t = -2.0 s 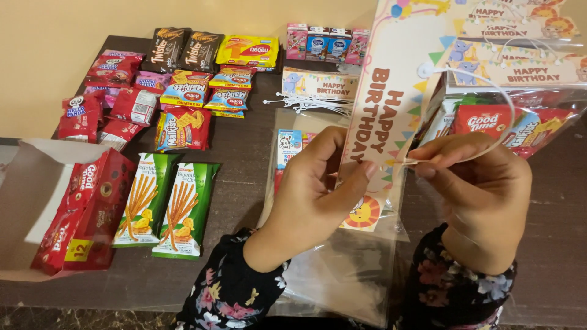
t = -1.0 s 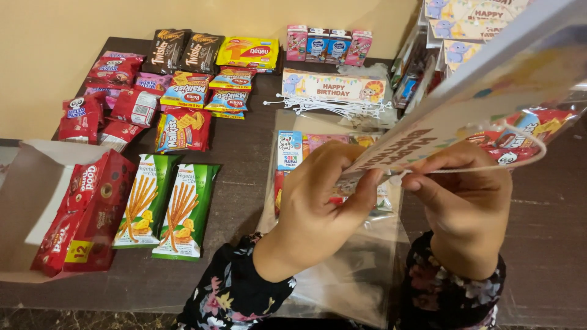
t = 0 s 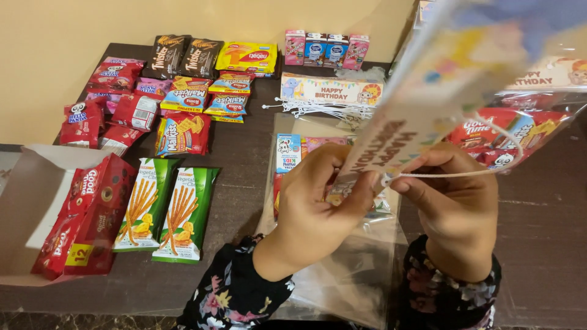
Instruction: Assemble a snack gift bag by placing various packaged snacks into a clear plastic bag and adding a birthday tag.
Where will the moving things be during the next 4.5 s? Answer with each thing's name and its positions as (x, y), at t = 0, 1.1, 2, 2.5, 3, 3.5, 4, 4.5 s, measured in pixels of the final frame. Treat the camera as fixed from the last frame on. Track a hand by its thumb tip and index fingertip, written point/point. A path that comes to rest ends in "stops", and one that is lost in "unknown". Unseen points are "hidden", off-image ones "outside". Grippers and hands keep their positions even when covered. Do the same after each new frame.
Happy Birthday card tag: (417, 119) (377, 109) (389, 113) (388, 112) (390, 117) (394, 121) (391, 125) (379, 113)
white plastic loop handle: (520, 151) (492, 135) (485, 145) (488, 139) (491, 148) (483, 149) (481, 150) (470, 129)
left hand: (369, 174)/(364, 167) (360, 166)/(355, 159) (368, 169)/(362, 156) (371, 169)/(361, 157) (365, 171)/(358, 151) (363, 172)/(358, 155) (363, 168)/(360, 159) (361, 167)/(359, 149)
right hand: (398, 183)/(413, 165) (389, 176)/(391, 180) (378, 168)/(393, 171) (388, 171)/(397, 168) (390, 168)/(399, 168) (385, 167)/(407, 176) (384, 165)/(414, 182) (386, 167)/(414, 150)

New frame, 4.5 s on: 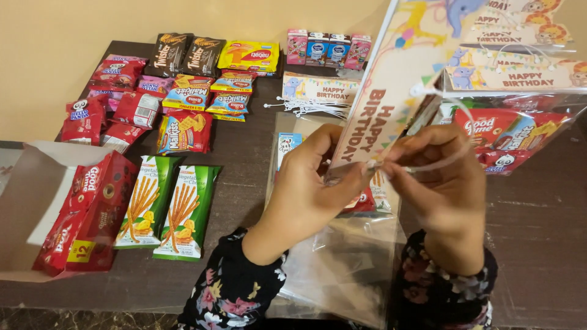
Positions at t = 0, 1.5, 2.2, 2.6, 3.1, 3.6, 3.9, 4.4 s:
Happy Birthday card tag: (381, 112) (340, 178) (373, 113) (382, 107) (384, 109) (345, 112) (337, 126) (379, 142)
white plastic loop handle: (471, 128) (422, 173) (466, 112) (481, 111) (479, 108) (429, 107) (398, 145) (402, 168)
left hand: (363, 165)/(361, 148) (333, 132)/(343, 126) (335, 141)/(322, 88) (369, 159)/(366, 151) (374, 157)/(368, 142) (351, 142)/(350, 121) (341, 136)/(344, 118) (373, 164)/(376, 155)
right hand: (387, 166)/(415, 149) (416, 154)/(421, 139) (387, 165)/(389, 157) (391, 161)/(401, 150) (390, 160)/(409, 142) (363, 164)/(381, 152) (366, 188)/(371, 134) (381, 171)/(391, 172)

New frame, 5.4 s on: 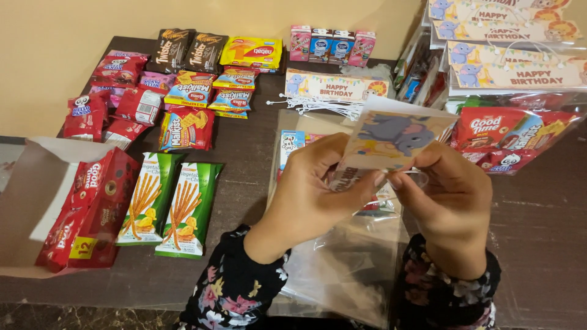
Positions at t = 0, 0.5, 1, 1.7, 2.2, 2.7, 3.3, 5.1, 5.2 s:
Happy Birthday card tag: (381, 151) (385, 149) (390, 142) (436, 137) (395, 100) (389, 103) (384, 105) hidden (463, 216)
white plastic loop handle: (420, 174) (416, 171) hidden hidden (479, 101) (477, 98) (476, 99) hidden (480, 257)
left hand: (378, 173)/(383, 164) (379, 168)/(376, 169) (378, 164)/(379, 156) (374, 176)/(354, 175) (375, 158)/(374, 144) (379, 159)/(382, 140) (376, 157)/(379, 148) (269, 212)/(272, 197) (263, 219)/(265, 206)
right hand: (394, 175)/(402, 169) (394, 169)/(391, 151) (389, 167)/(400, 166) (471, 133)/(478, 140) (394, 160)/(413, 119) (391, 156)/(417, 125) (385, 155)/(409, 142) unknown

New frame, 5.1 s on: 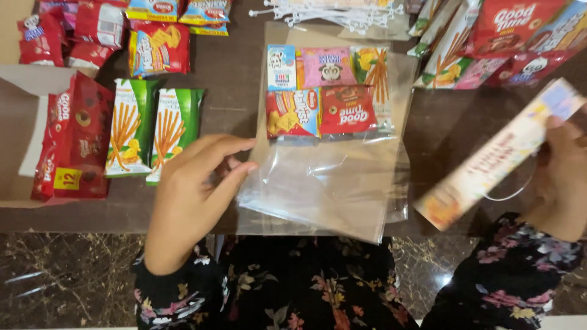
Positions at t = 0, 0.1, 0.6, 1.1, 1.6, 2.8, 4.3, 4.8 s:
Happy Birthday card tag: hidden (482, 156) (478, 157) (461, 152) stops
white plastic loop handle: hidden (496, 198) (500, 193) (487, 187) stops
left hand: (251, 166)/(253, 148) (249, 172)/(250, 156) (260, 175)/(254, 151) (258, 162)/(248, 136) (256, 143)/(251, 118) (263, 155)/(253, 132) (255, 199)/(260, 187) (249, 188)/(258, 176)

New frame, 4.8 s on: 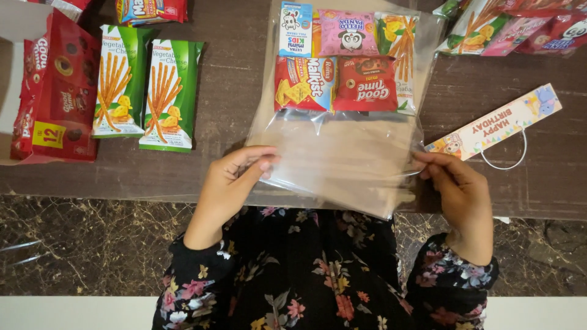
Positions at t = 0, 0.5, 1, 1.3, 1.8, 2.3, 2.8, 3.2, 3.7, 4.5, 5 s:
clear plastic bag filled with snacks: (345, 108) (346, 87) (344, 94) (346, 99) (347, 99) (341, 99) (341, 110) (341, 109) (344, 103) (342, 120) (344, 124)
left hand: (266, 163)/(275, 150) (269, 137)/(266, 124) (282, 154)/(279, 133) (273, 149)/(270, 130) (273, 163)/(268, 141) (277, 160)/(271, 143) (276, 190)/(269, 186) (272, 185)/(267, 185) (259, 161)/(261, 162) (271, 131)/(255, 108) (267, 129)/(254, 114)
right hand: (432, 167)/(420, 157) (436, 131)/(432, 134) (431, 133)/(438, 128) (407, 176)/(430, 139) (422, 171)/(430, 151) (419, 168)/(436, 149) (416, 192)/(421, 193) (411, 183)/(412, 182) (428, 169)/(430, 166) (418, 138)/(423, 134) (422, 142)/(432, 138)

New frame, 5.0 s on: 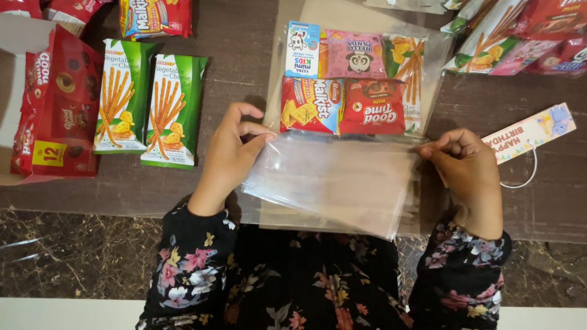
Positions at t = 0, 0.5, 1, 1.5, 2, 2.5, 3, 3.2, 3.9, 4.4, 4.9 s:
clear plastic bag filled with snacks: (349, 131) (347, 130) (344, 128) (343, 126) (344, 123) (345, 112) stops
left hand: (270, 135)/(258, 120) (274, 167)/(264, 161) (268, 192)/(274, 189) (265, 223)/(274, 209) (263, 195)/(266, 189) (268, 174)/(244, 161) (273, 181)/(269, 166) (270, 186)/(269, 182) (264, 173)/(265, 169) (258, 156)/(256, 148) (270, 175)/(269, 151)
right hand: (426, 150)/(436, 146) (416, 179)/(416, 177) (422, 197)/(413, 192) (415, 230)/(407, 216) (420, 210)/(423, 200) (436, 182)/(463, 176) (418, 193)/(431, 178) (418, 195)/(428, 193) (430, 183)/(427, 185) (424, 169)/(430, 166) (404, 187)/(411, 163)

